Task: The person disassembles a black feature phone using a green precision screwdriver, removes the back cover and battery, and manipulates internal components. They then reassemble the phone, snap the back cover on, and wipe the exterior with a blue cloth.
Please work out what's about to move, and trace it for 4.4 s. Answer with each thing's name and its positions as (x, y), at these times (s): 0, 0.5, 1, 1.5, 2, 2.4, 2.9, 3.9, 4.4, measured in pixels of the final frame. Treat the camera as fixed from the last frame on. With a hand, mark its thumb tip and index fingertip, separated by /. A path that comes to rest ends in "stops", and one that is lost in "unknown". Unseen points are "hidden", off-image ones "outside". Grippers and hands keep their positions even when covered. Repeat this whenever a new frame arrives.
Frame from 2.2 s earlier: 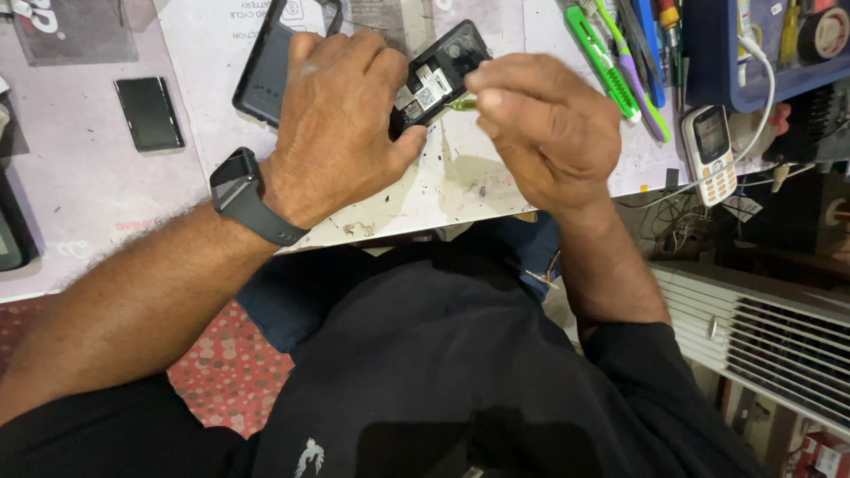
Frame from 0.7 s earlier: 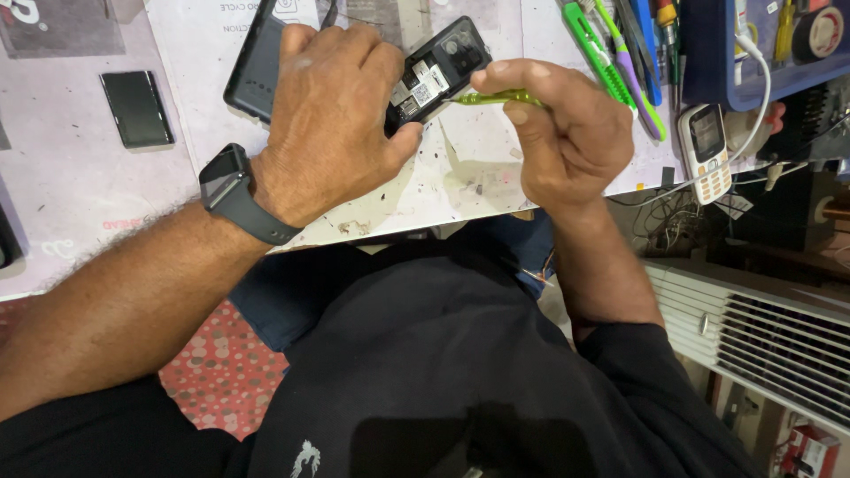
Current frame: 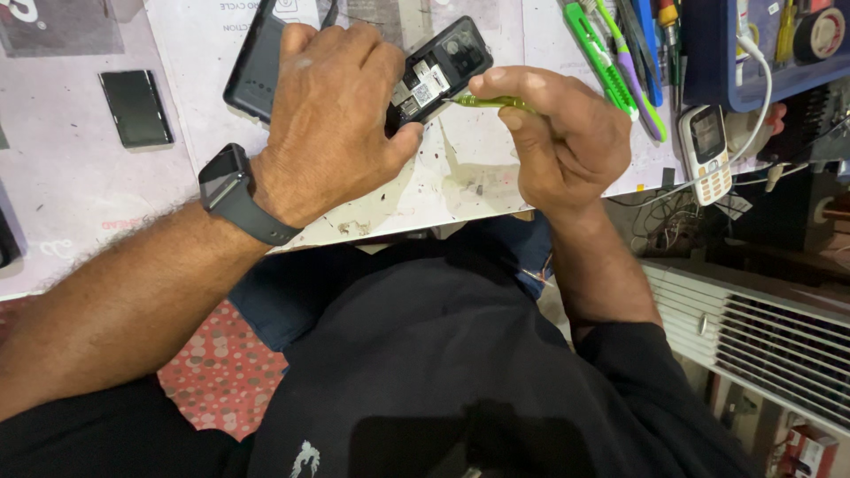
black feature phone body: (422, 85) (423, 84) (422, 83) (444, 89) (445, 91) (442, 117) (443, 101) (433, 99) (432, 98)
green precision screwdriver: (497, 102) (489, 105) (487, 104) (554, 85) (563, 96) (569, 106) (573, 105) (551, 114) (546, 110)
left hand: (406, 122)/(390, 80) (407, 122)/(391, 80) (410, 125)/(391, 81) (405, 121)/(432, 96) (426, 156)/(466, 103) (433, 150)/(445, 92) (425, 140)/(450, 72) (421, 138)/(433, 73) (422, 137)/(434, 71)
right hand: (504, 103)/(516, 76) (498, 101)/(519, 82) (495, 106)/(512, 86) (564, 87)/(607, 52) (574, 95)/(625, 58) (577, 107)/(636, 69) (598, 105)/(656, 60) (557, 120)/(610, 90) (546, 116)/(599, 82)

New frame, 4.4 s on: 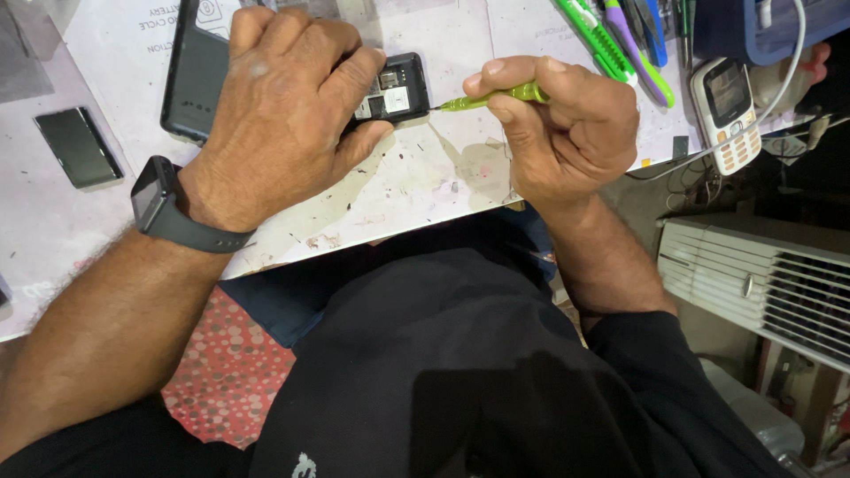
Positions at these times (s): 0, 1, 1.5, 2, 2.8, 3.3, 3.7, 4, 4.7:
black feature phone body: (380, 90) (366, 102) stops
green precision screwdriver: (494, 97) (423, 127) (426, 122) (437, 119) (425, 131) (431, 125) (439, 126) (441, 125) (426, 127)
left hand: (378, 133)/(373, 61) (370, 137)/(359, 80) stops
right hand: (500, 102)/(546, 59) (426, 166)/(439, 127) (433, 121)/(427, 96) (449, 112)/(447, 92) (433, 144)/(435, 131) (441, 125)/(436, 108) (449, 126)/(448, 108) (447, 126)/(443, 110) (436, 134)/(437, 121)

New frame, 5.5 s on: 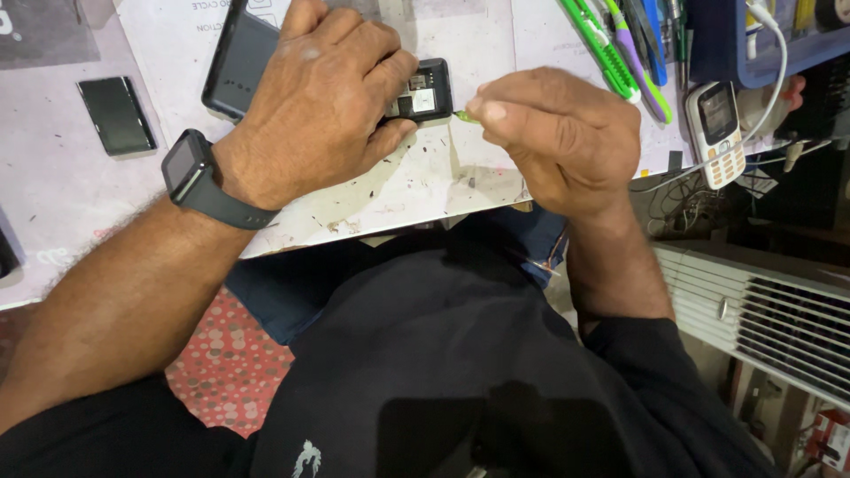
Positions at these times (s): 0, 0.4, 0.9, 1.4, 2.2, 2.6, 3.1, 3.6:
black feature phone body: (405, 94) (405, 95) (404, 96) (404, 101) (403, 103) (404, 106) (415, 115) (407, 107)
green precision screwdriver: (467, 117) (477, 114) (505, 103) (513, 61) (492, 63) (513, 73) (555, 48) (566, 8)
left hand: (405, 129)/(402, 71) (404, 129)/(403, 71) (400, 129)/(399, 71) (405, 137)/(401, 78) (404, 139)/(408, 72) (404, 138)/(408, 82) (405, 142)/(419, 90) (403, 142)/(420, 77)
right hand: (474, 123)/(477, 105) (483, 114)/(493, 99) (527, 97)/(550, 67) (519, 59)/(564, 20) (501, 66)/(522, 36) (534, 74)/(565, 42) (583, 56)/(644, 14) (572, 33)/(578, 35)

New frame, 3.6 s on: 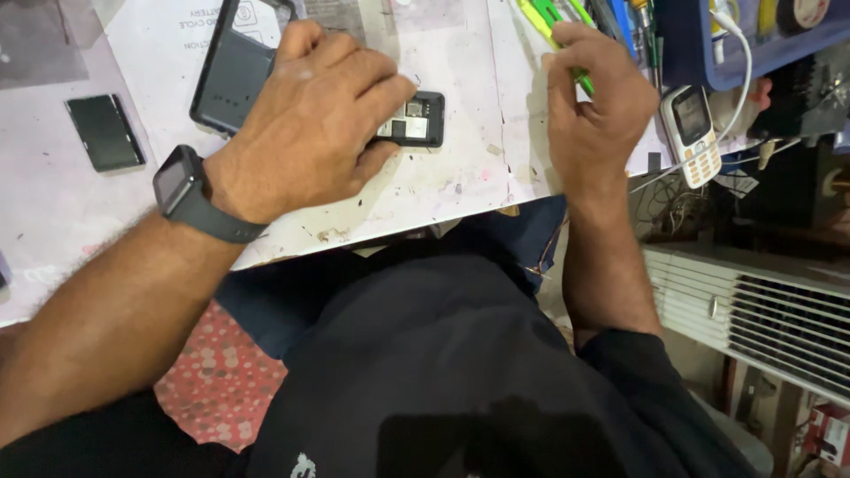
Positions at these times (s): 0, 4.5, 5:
black feature phone body: (396, 119) (399, 102) hidden
green precision screwdriver: (542, 27) (534, 45) (534, 45)
left hand: (392, 153)/(408, 91) (356, 52)/(354, 65) unknown
right hand: (549, 49)/(554, 51) (464, 126)/(445, 105) (470, 99)/(472, 99)

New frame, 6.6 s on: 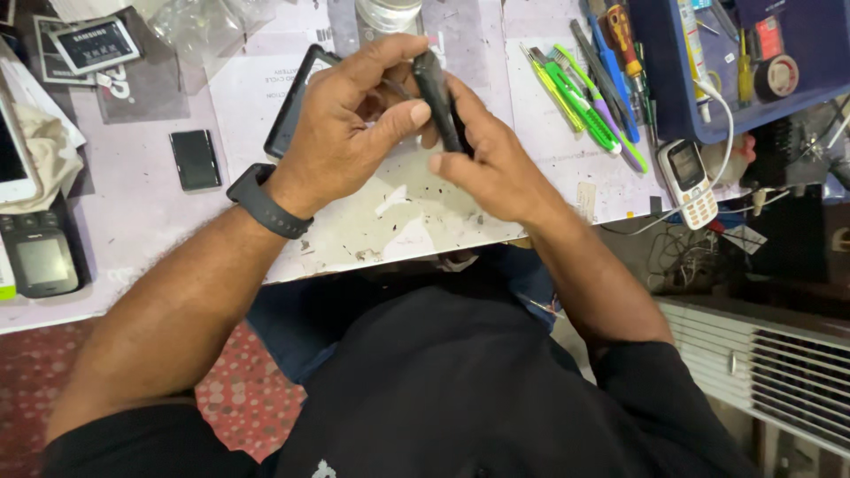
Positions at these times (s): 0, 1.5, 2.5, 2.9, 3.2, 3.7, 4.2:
black feature phone body: (440, 106) (438, 131) (444, 124) (441, 81) (452, 126) (461, 164) (461, 165)
left hand: (425, 111)/(423, 48) (432, 131)/(418, 106) (429, 145)/(407, 91) (424, 120)/(410, 112) (449, 160)/(441, 135) (440, 156)/(428, 137) (449, 155)/(436, 138)
right hand: (437, 164)/(434, 71) (449, 155)/(413, 92) (439, 168)/(437, 79) (462, 139)/(524, 11) (450, 125)/(446, 48) (459, 181)/(429, 107) (460, 177)/(426, 111)

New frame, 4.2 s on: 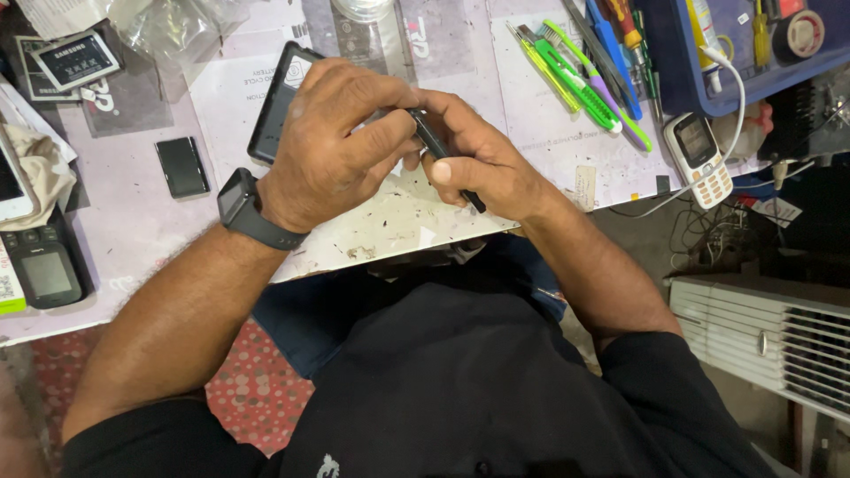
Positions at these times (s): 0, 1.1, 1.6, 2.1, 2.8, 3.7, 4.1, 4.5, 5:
black feature phone body: (441, 154) (362, 164) (368, 164) (431, 167) (438, 145) (446, 126) (426, 142) (427, 144) (420, 134)
left hand: (427, 144)/(408, 129) (332, 176)/(332, 140) (343, 190)/(332, 158) (437, 205)/(424, 175) (445, 214)/(446, 180) (441, 192)/(435, 163) (410, 129)/(395, 76) (401, 130)/(402, 92) (423, 143)/(413, 84)
right hand: (440, 167)/(405, 99) (399, 159)/(359, 123) (402, 134)/(368, 97) (434, 131)/(393, 101) (458, 109)/(410, 88) (459, 109)/(420, 67) (422, 169)/(411, 71) (431, 173)/(409, 82) (420, 168)/(410, 85)

